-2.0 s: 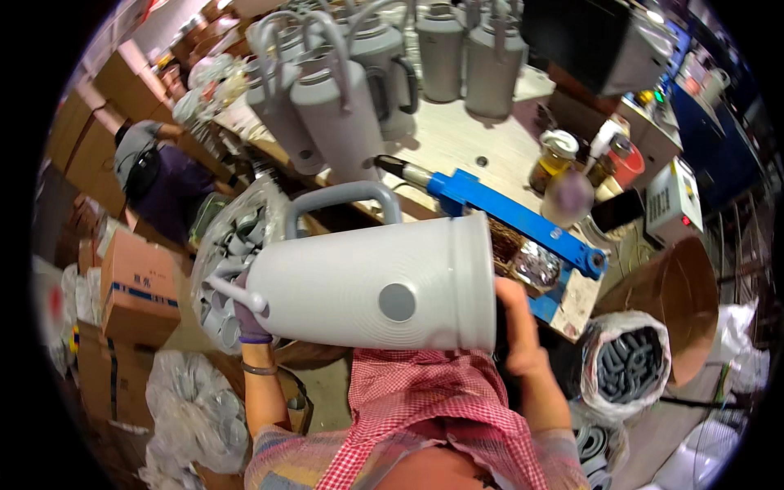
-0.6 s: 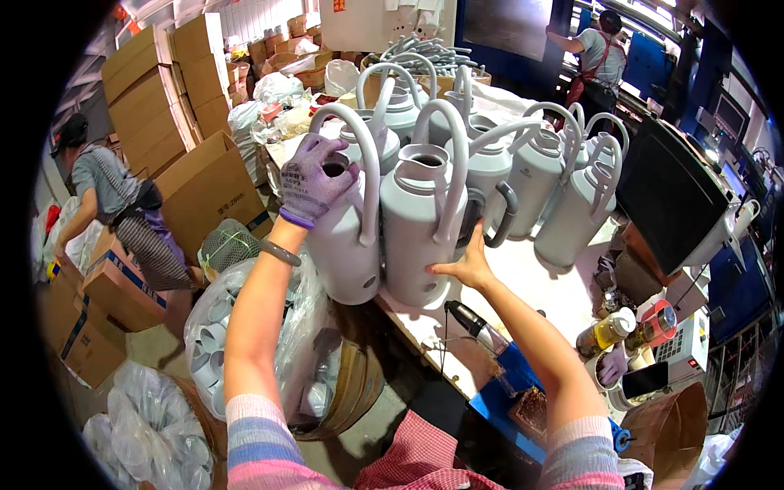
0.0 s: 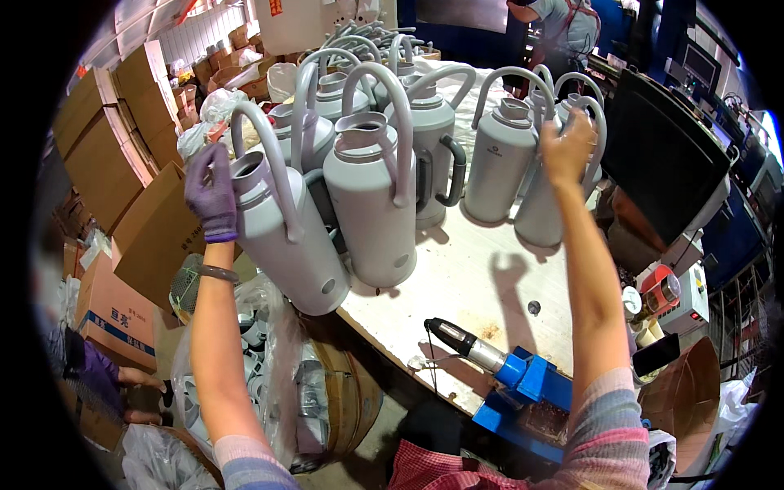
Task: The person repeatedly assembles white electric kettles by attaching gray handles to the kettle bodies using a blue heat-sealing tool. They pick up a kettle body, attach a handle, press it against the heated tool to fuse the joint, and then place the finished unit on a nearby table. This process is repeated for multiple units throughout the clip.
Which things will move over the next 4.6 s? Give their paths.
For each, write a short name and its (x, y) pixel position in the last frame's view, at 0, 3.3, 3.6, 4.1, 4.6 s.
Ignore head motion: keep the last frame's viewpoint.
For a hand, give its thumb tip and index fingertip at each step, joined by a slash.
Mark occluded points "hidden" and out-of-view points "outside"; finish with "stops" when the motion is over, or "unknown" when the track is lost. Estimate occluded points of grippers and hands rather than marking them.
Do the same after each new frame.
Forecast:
left hand: (221, 156)/(216, 146) (646, 428)/(650, 417) (642, 431)/(654, 417) (584, 426)/(601, 420) (648, 432)/(654, 421)

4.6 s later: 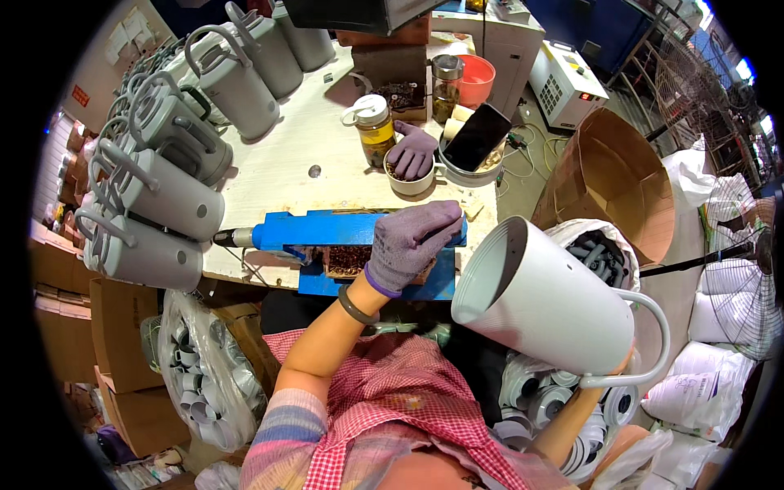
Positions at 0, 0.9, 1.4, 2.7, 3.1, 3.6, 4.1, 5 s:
light gray kettle body with carry handle: hidden (535, 257) (392, 229) (386, 227) (385, 228) (388, 243) (377, 242) (397, 230)
dark gray curved side handle: hidden hidden hidden hidden hidden hidden (604, 286) (645, 329)
left hand: (456, 227)/(455, 210) (419, 240)/(421, 210) (300, 245)/(310, 249) (296, 259)/(295, 252) (294, 265)/(285, 254) (297, 258)/(290, 245) (280, 253)/(281, 242) (308, 243)/(300, 227)

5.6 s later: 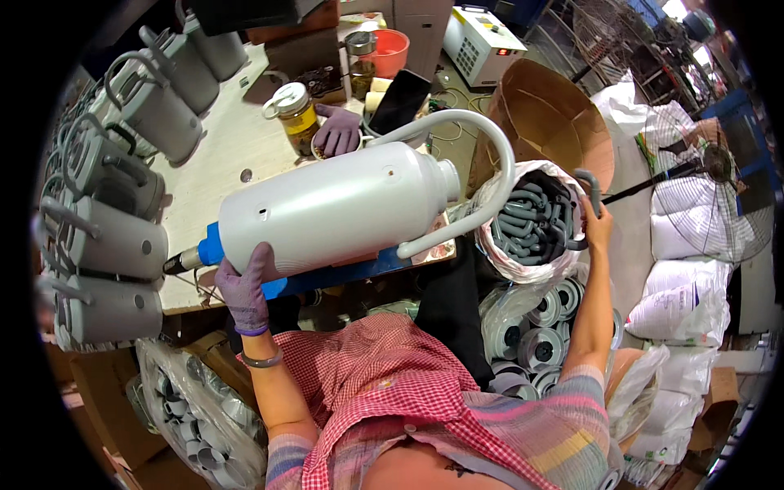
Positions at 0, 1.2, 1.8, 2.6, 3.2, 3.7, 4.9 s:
light gray kettle body with carry handle: (333, 211) (323, 211) (319, 214) (456, 187) (490, 219) (495, 228) (487, 230)
dark gray curved side handle: (592, 202) (307, 148) (308, 151) (475, 107) (550, 182) (549, 196) (541, 198)
left hand: (263, 246)/(251, 236) (274, 244)/(264, 232) (276, 245)/(264, 236) (314, 243)/(304, 230) (291, 248)/(285, 243) (297, 251)/(288, 245) (336, 227)/(325, 197)
right hand: (579, 205)/(585, 204) (312, 143)/(349, 164) (314, 147)/(348, 164) (456, 120)/(460, 103) (548, 186)/(543, 174) (547, 206)/(546, 191) (534, 208)/(533, 194)

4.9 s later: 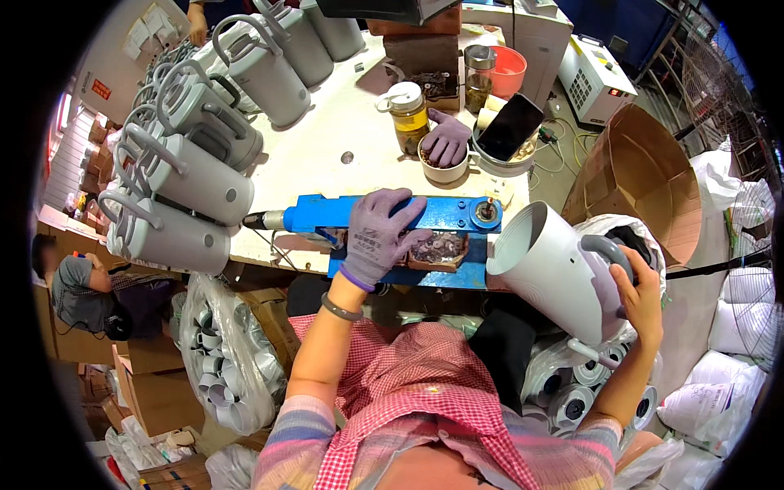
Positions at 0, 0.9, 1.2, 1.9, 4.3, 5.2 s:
light gray kettle body with carry handle: (564, 276) (566, 241) (523, 211) (509, 217) (446, 272) (431, 261)
dark gray curved side handle: (621, 258) (621, 212) (554, 165) (536, 195) (415, 195) hidden
round light gray kettle base cap: hidden hidden hidden hidden (607, 381) (538, 356)
left hand: (424, 233)/(420, 202) (485, 214)/(483, 187) (431, 207)/(443, 191) (461, 208)/(465, 218) (494, 293)/(496, 283) (515, 276)/(519, 266)
right hand: (612, 267)/(615, 252) (617, 214)/(618, 213) (542, 173)/(556, 170) (509, 192)/(547, 202) (631, 395)/(626, 375) (476, 398)/(536, 354)

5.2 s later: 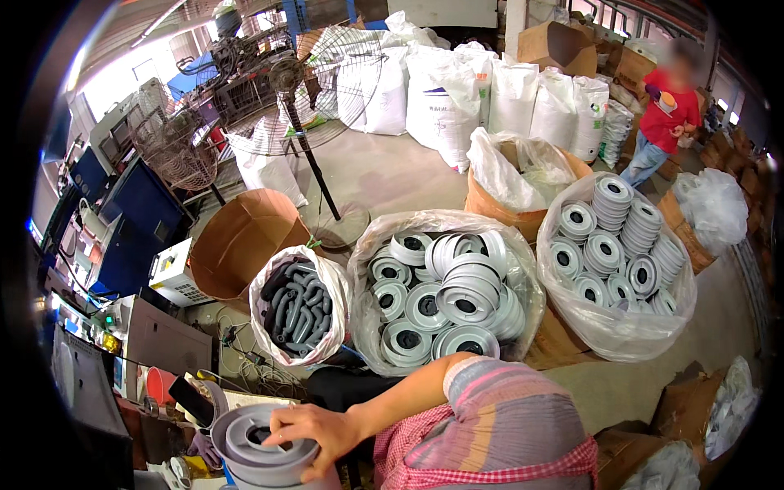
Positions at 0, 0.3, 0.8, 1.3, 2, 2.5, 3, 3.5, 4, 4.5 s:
light gray kettle body with carry handle: (276, 478) outside outside outside outside outside hidden hidden hidden hidden
round light gray kettle base cap: (266, 439) (280, 461) outside outside outside outside outside outside outside hidden
left hand: (279, 418)/(277, 410) (265, 441)/(262, 434) outside outside unknown
right hand: (310, 476)/(267, 439) outside/(288, 473) outside outside outside (233, 484)/outside outside outside outside outside

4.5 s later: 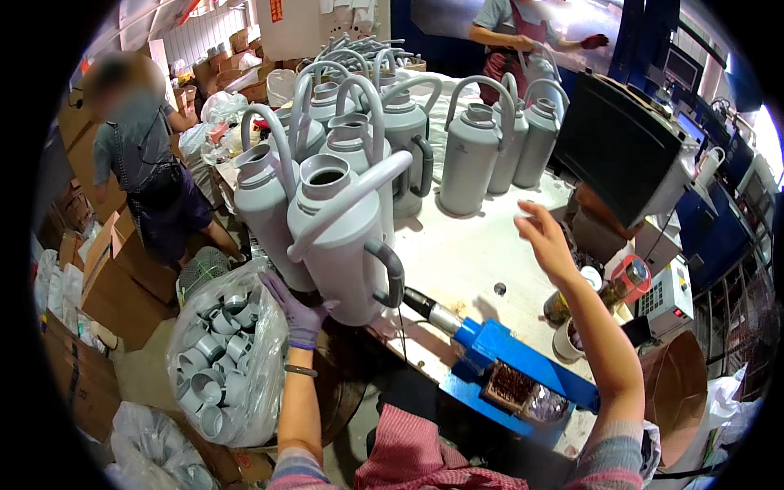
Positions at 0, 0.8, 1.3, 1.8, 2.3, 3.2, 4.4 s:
light gray kettle body with carry handle: (339, 251) (350, 234) stops
light gray kettle body with carry handle: (507, 149) (524, 199) (547, 387) (650, 462) (628, 464) (596, 464) (599, 463)
dark gray curved side handle: (393, 269) (373, 267) stops
left hand: (334, 297)/(262, 270) (322, 286)/(283, 269) (460, 425)/(459, 411) (513, 384)/(521, 366) (505, 379)/(500, 374) (609, 400)/(609, 391) (606, 401)/(614, 394)
right hand: (516, 224)/(520, 205) (559, 165)/(579, 172) (683, 446)/(693, 395) unknown

